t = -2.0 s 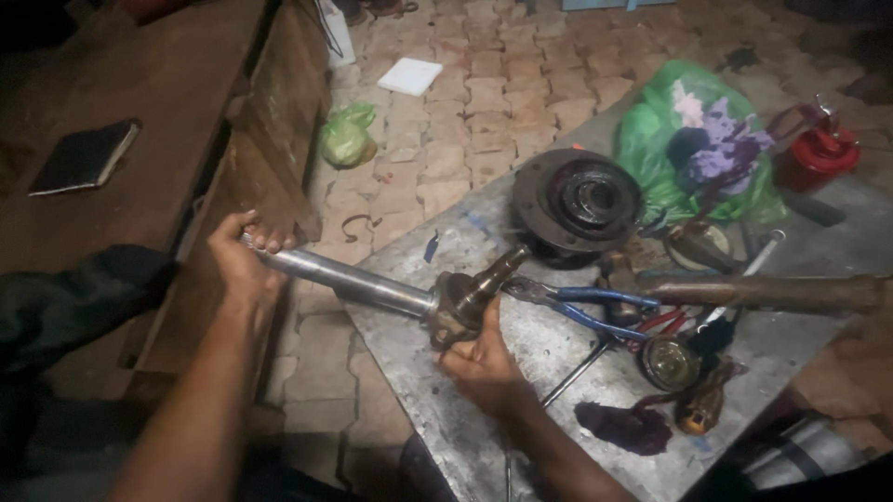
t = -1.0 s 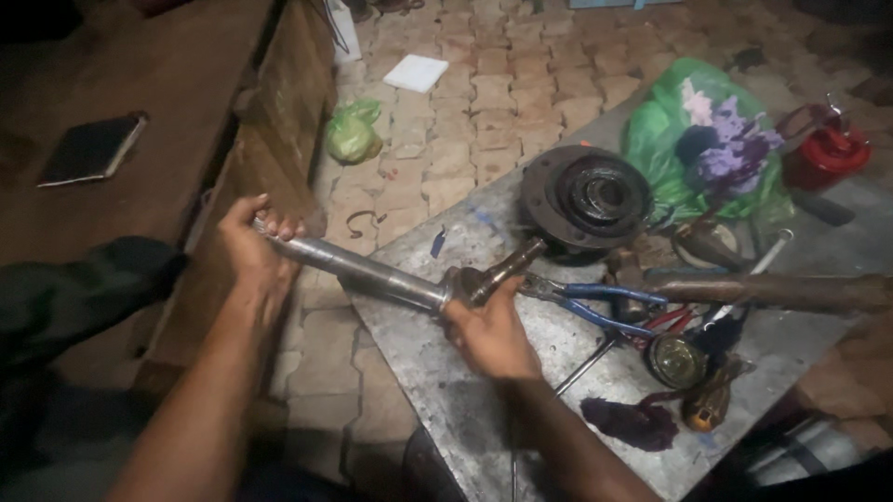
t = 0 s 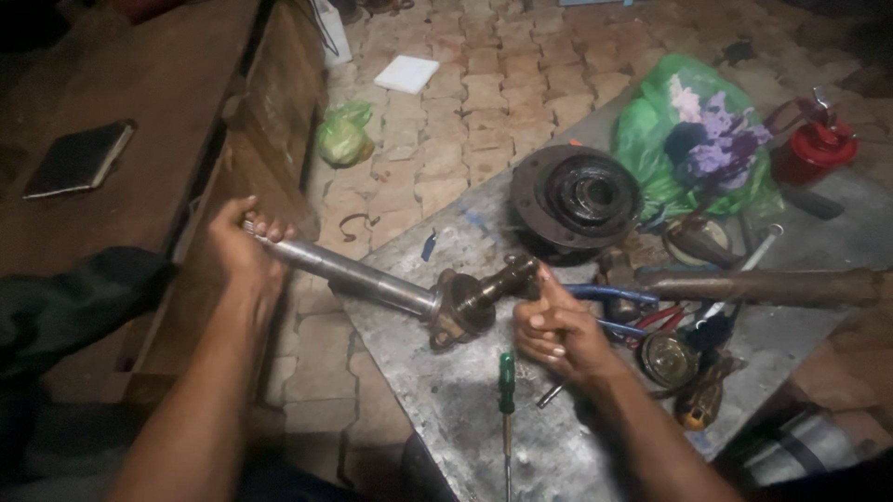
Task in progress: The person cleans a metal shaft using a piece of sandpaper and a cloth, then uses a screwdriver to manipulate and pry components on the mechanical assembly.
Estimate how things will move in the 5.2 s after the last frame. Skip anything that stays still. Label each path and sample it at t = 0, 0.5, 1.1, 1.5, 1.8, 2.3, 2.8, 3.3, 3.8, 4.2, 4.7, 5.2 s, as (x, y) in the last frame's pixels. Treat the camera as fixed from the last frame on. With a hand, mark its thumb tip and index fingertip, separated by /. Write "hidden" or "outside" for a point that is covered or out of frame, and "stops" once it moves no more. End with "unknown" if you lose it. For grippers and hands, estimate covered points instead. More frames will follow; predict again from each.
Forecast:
left hand: (248, 200)/(245, 218) (250, 194)/(246, 211) (252, 192)/(248, 210) (251, 194)/(247, 211) (251, 195)/(247, 212) (252, 196)/(248, 215) (254, 196)/(250, 214) (250, 194)/(249, 213) (249, 193)/(246, 212) (251, 191)/(247, 211) (256, 190)/(251, 208) (265, 170)/(266, 188)
right hand: (536, 320)/(519, 257) (549, 321)/(522, 258) (549, 309)/(515, 272) (577, 314)/(540, 286) (630, 265)/(679, 179) (639, 248)/(639, 196) (669, 292)/(635, 235) (664, 260)/(630, 217) (643, 272)/(613, 214) (585, 303)/(517, 244) (572, 285)/(533, 248) (565, 275)/(555, 268)

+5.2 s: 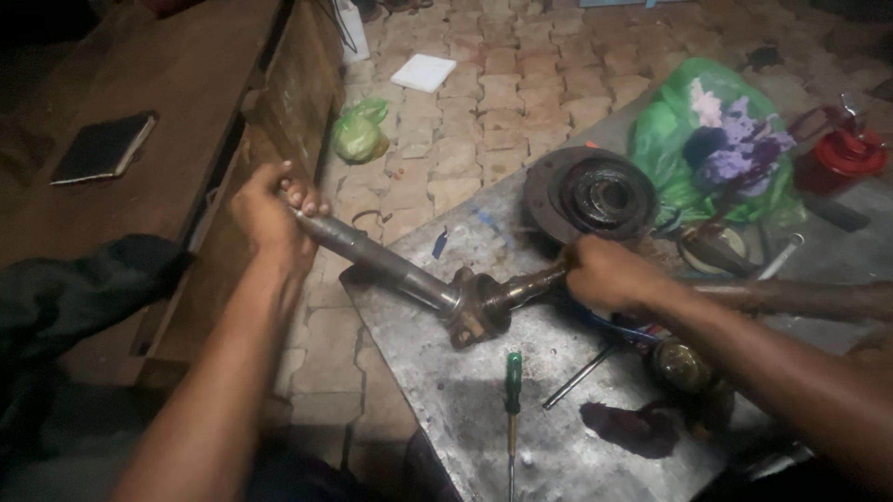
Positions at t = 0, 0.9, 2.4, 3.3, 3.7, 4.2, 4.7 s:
left hand: (280, 164)/(280, 181) (269, 172)/(267, 192) (267, 185)/(261, 206) (279, 168)/(282, 186) (281, 166)/(286, 180) (274, 173)/(276, 192) (263, 190)/(258, 207)
right hand: (578, 278)/(568, 271) (704, 229)/(707, 122) (716, 274)/(654, 220) (522, 352)/(529, 310) (521, 393)/(500, 306) (504, 383)/(492, 284) (573, 319)/(525, 250)

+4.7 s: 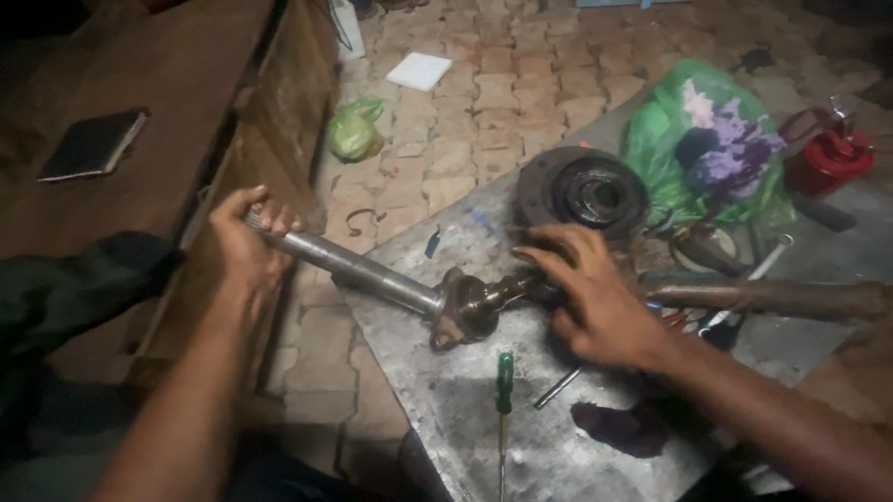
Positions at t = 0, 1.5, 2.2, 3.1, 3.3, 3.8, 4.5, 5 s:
dark maroon cloth: (618, 427) (618, 427) (618, 427) (611, 362) (597, 273) (522, 331) (541, 303) (543, 307)
left hand: (256, 191)/(251, 209) (254, 187)/(250, 208) (258, 190)/(249, 212) (257, 185)/(252, 206) (259, 182)/(255, 203) (265, 181)/(261, 211) (271, 177)/(267, 197) (283, 166)/(276, 192)
right hand: (566, 320)/(518, 252) (596, 311)/(559, 291) (577, 302)/(614, 212) (617, 347)/(624, 345) (605, 287)/(608, 282) (542, 352)/(526, 318) (538, 317)/(539, 281) (545, 295)/(552, 283)

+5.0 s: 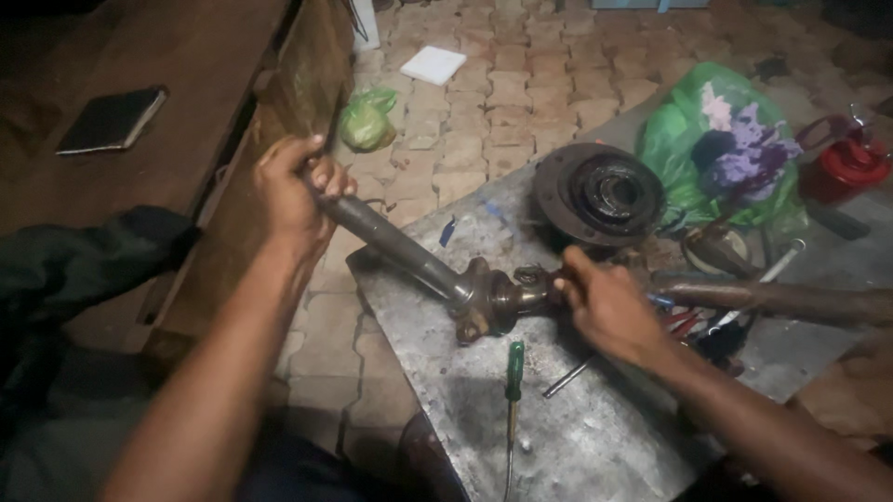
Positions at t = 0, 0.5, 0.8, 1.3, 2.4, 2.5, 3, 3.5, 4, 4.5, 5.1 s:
dark maroon cloth: (560, 293) (603, 238) (564, 306) (560, 298) (685, 223) (585, 292) (567, 310) (563, 314) (696, 197) (562, 291) (566, 295)
left hand: (314, 139)/(305, 164) (307, 146)/(300, 168) (314, 146)/(304, 168) (308, 146)/(301, 169) (321, 138)/(311, 164) (321, 140)/(313, 164) (312, 139)/(304, 162) (307, 143)/(299, 166) (294, 151)/(286, 171) (303, 146)/(297, 165) (312, 144)/(300, 170)
right hand: (561, 282)/(568, 271) (596, 256)/(607, 238) (562, 324)/(559, 303) (556, 299)/(572, 291) (680, 231)/(687, 226) (606, 312)/(609, 282) (572, 330)/(586, 292) (568, 312)/(593, 313) (718, 204)/(711, 197) (572, 310)/(577, 277) (575, 267)/(578, 287)

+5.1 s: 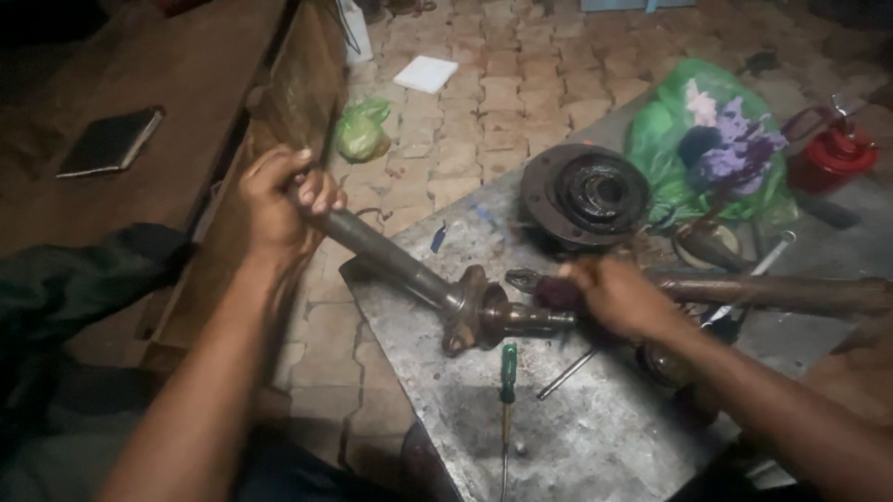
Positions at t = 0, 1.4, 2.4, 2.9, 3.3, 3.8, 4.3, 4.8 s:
metal spindle shaft: (414, 275) (403, 271) (407, 273) (401, 267) stops
dark maroon cloth: (558, 293) (553, 295) (545, 314) (607, 353) (609, 373) stops
green-handled screwdriver: (508, 404) (508, 404) (508, 404) (508, 404) (514, 380) (691, 312) (663, 267) (675, 304)
left hand: (301, 153)/(290, 178) (273, 169)/(268, 189) (280, 164)/(277, 184) (261, 150)/(271, 170) (259, 159)/(262, 189) (260, 163)/(260, 190) stops
right hand: (568, 265)/(572, 285) (564, 305)/(562, 289) (542, 301)/(561, 307) (621, 372)/(602, 346) (504, 414)/(515, 384) (666, 313)/(678, 301) (641, 279)/(654, 267) (648, 315)/(655, 313)

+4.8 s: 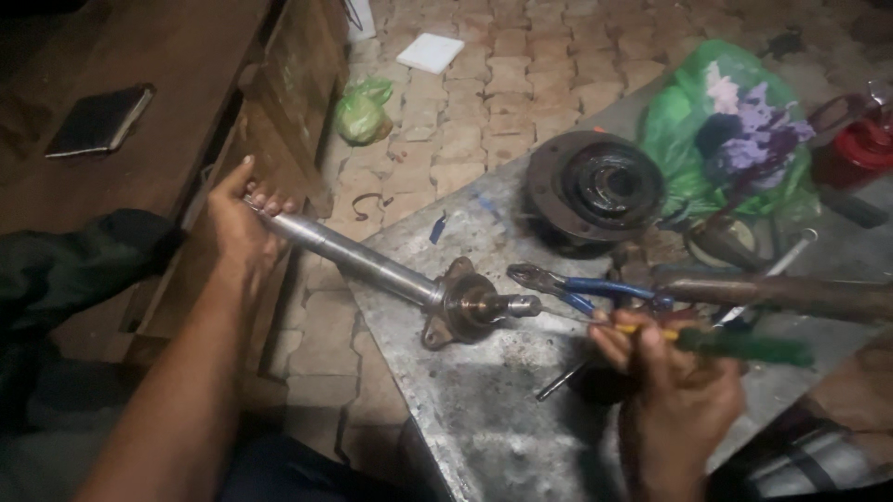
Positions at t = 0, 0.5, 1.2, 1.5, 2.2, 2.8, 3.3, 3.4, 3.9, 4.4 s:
dark maroon cloth: (601, 386) (600, 386) (599, 386) (591, 304) (465, 285) (483, 350) (469, 275) (466, 277) (483, 356) (476, 295)
green-handled screwdriver: (681, 336) (622, 337) (515, 459) stops
left hand: (249, 159)/(246, 185) (249, 160)/(247, 188) (250, 160)/(247, 186) (248, 156)/(245, 186) (265, 131)/(268, 150) (266, 132)/(271, 150) (267, 139)/(267, 157) (268, 138)/(269, 155) (268, 137)/(266, 160) (258, 142)/(258, 172)
right hand: (651, 327)/(658, 324) (623, 345)/(609, 330) (603, 393)/(611, 373) (601, 328)/(608, 311) (478, 311)/(479, 287) (475, 362)/(479, 367) (482, 291)/(473, 266) (479, 289)/(469, 264) (510, 393)/(471, 370) (490, 311)/(483, 298)

